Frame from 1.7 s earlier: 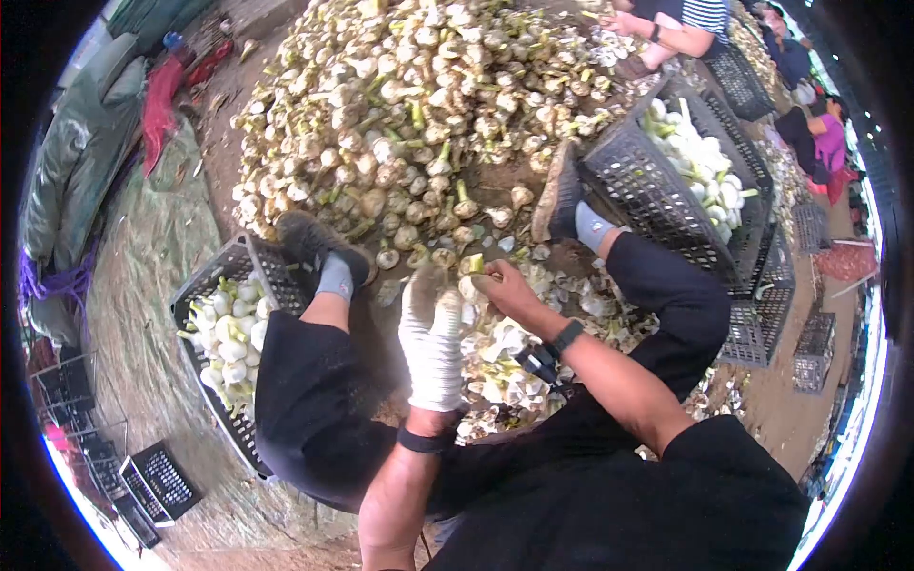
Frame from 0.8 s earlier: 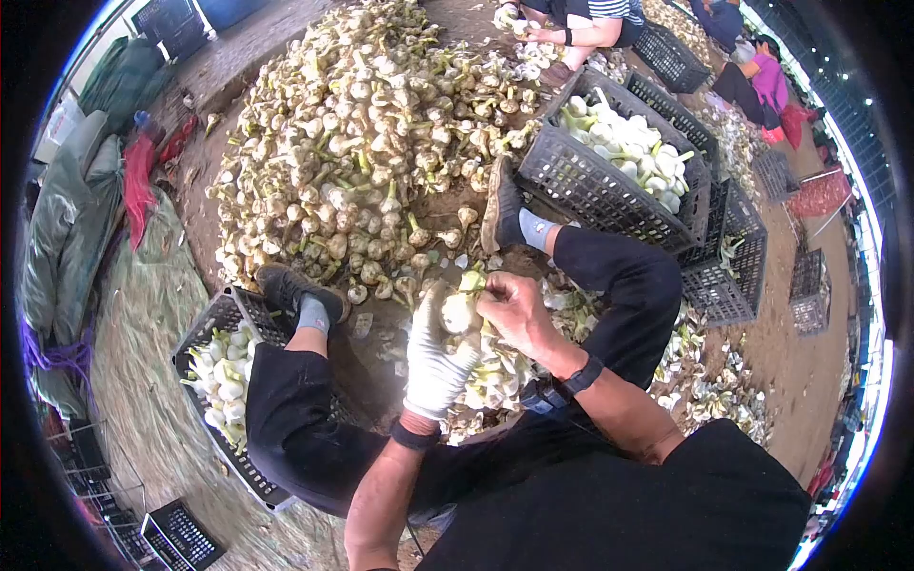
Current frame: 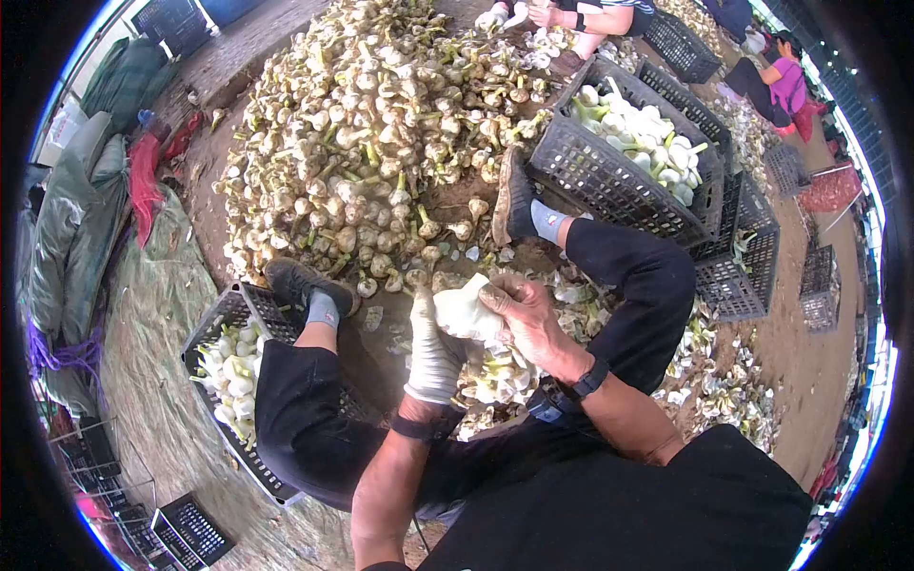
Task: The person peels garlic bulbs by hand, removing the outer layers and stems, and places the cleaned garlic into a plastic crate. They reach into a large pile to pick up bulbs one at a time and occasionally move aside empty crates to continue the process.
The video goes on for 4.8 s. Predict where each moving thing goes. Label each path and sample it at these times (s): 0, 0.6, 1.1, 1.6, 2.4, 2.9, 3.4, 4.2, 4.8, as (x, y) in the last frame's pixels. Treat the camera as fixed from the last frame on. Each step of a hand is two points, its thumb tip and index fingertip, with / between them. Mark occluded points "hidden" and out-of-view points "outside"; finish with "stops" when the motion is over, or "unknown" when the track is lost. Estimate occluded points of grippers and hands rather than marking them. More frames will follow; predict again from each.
garlic bulb with green stem: (458, 311) (468, 289) (420, 312) (464, 309) (443, 323) (445, 332) (617, 215) hidden hidden
left hand: (425, 295)/(470, 290) (473, 307)/(447, 274) (377, 295)/(419, 277) (443, 303)/(452, 276) (418, 305)/(440, 297) (409, 305)/(443, 283) (471, 314)/(477, 292) (448, 300)/(453, 290) (409, 290)/(397, 276)
right hand: (486, 292)/(478, 298) (485, 294)/(486, 300) (519, 310)/(515, 310) (471, 328)/(482, 309) (504, 307)/(509, 309) (490, 321)/(484, 331) (638, 209)/(611, 210) (395, 286)/(389, 272) (404, 262)/(402, 256)

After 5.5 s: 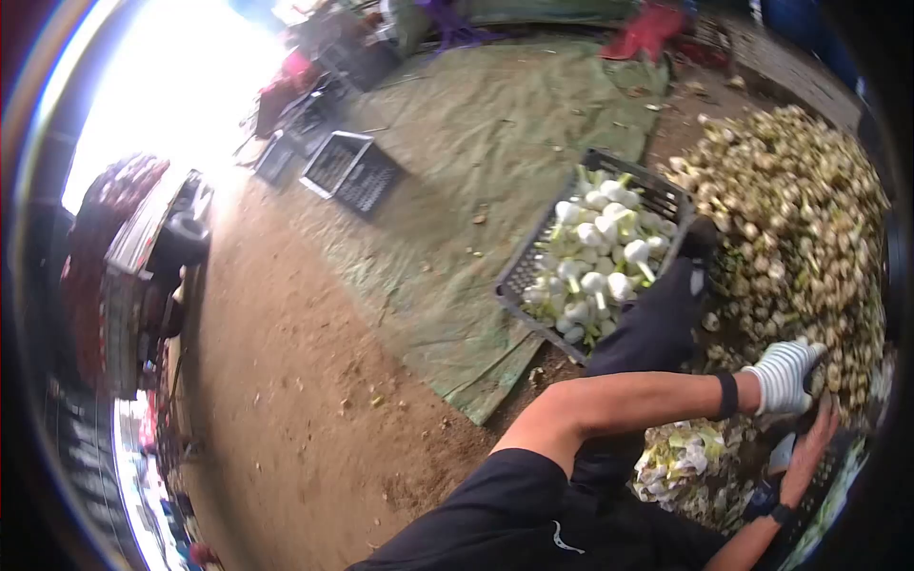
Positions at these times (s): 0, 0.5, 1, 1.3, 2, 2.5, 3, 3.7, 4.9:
garlic bulb with green stem: hidden (803, 397) (800, 404) (798, 397) (790, 389) (792, 406) (787, 422) (797, 439) (765, 429)
left hand: (799, 396)/(813, 351) (795, 414)/(818, 374) (812, 378)/(809, 387) (814, 392)/(809, 382) (797, 360)/(796, 372) (808, 385)/(807, 389) (807, 400)/(803, 401) (805, 444)/(818, 390) (791, 405)/(787, 408)
right hand: (811, 419)/(828, 391) (809, 404)/(802, 407) (820, 414)/(814, 395) (805, 412)/(796, 407) (796, 409)/(788, 399) (774, 437)/(801, 421) (785, 438)/(787, 445) (782, 446)/(782, 445) (755, 447)/(760, 450)

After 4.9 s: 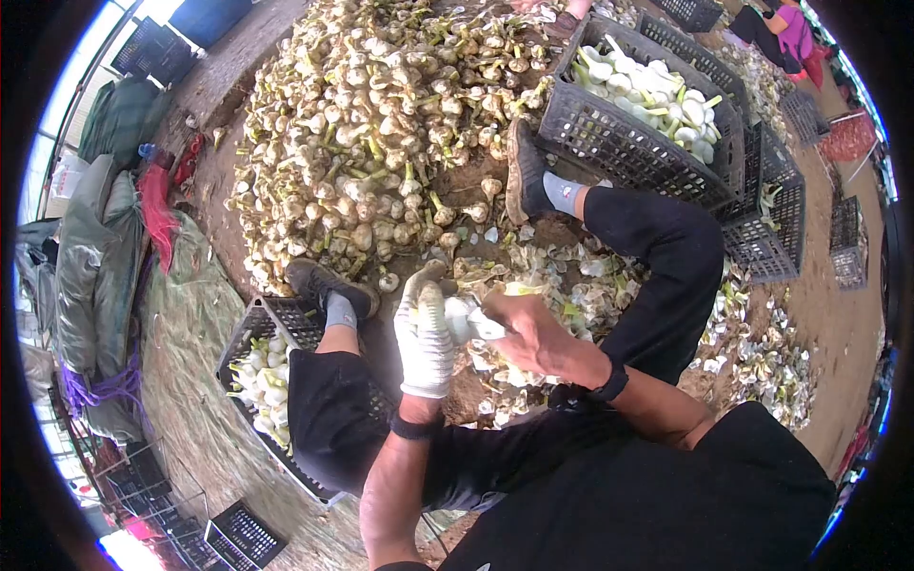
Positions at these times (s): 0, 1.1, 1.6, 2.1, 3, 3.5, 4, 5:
garlic bulb with green stem: (460, 317) (416, 317) (501, 311) hidden hidden hidden hidden hidden
garlic bulb with green stem: hidden hidden hidden hidden hidden (444, 233) (467, 280) (445, 299)
left hand: (432, 282)/(447, 271) (386, 299)/(420, 286) (508, 305)/(490, 277) (534, 337)/(517, 292) (461, 311)/(445, 282) (460, 292)/(437, 266) (489, 292)/(459, 252) (437, 291)/(424, 254)
right hand: (483, 327)/(492, 315) (506, 327)/(504, 319) (527, 295)/(490, 308) (617, 202)/(607, 201) (433, 254)/(433, 241) (443, 219)/(457, 223) (484, 263)/(477, 263) (473, 275)/(458, 276)

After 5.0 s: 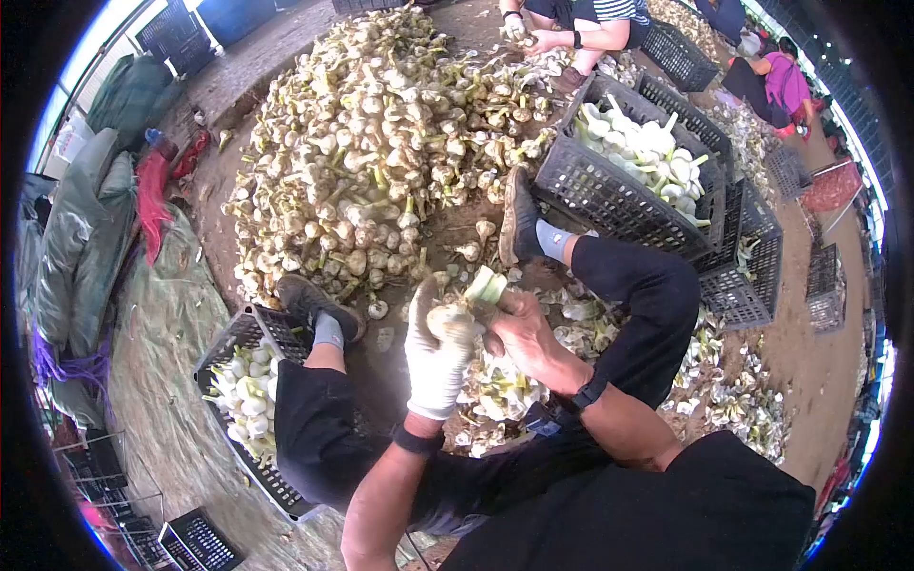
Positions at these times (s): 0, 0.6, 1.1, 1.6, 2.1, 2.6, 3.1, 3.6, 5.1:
garlic bulb with green stem: (451, 321) (448, 327) (445, 314) (448, 319) (468, 329) (473, 323) (480, 326) (462, 336) hidden
left hand: (449, 311)/(434, 279) (417, 308)/(463, 288) (421, 294)/(440, 288) (415, 300)/(444, 279) (452, 313)/(466, 288) (456, 316)/(464, 313) (468, 320)/(465, 296) (439, 320)/(439, 295) (479, 320)/(462, 303)
right hand: (480, 301)/(463, 302) (479, 314)/(463, 304) (484, 305)/(468, 301) (483, 351)/(493, 301) (487, 332)/(494, 324) (498, 319)/(499, 311) (495, 314)/(495, 308) (505, 332)/(500, 331) (413, 315)/(406, 309)

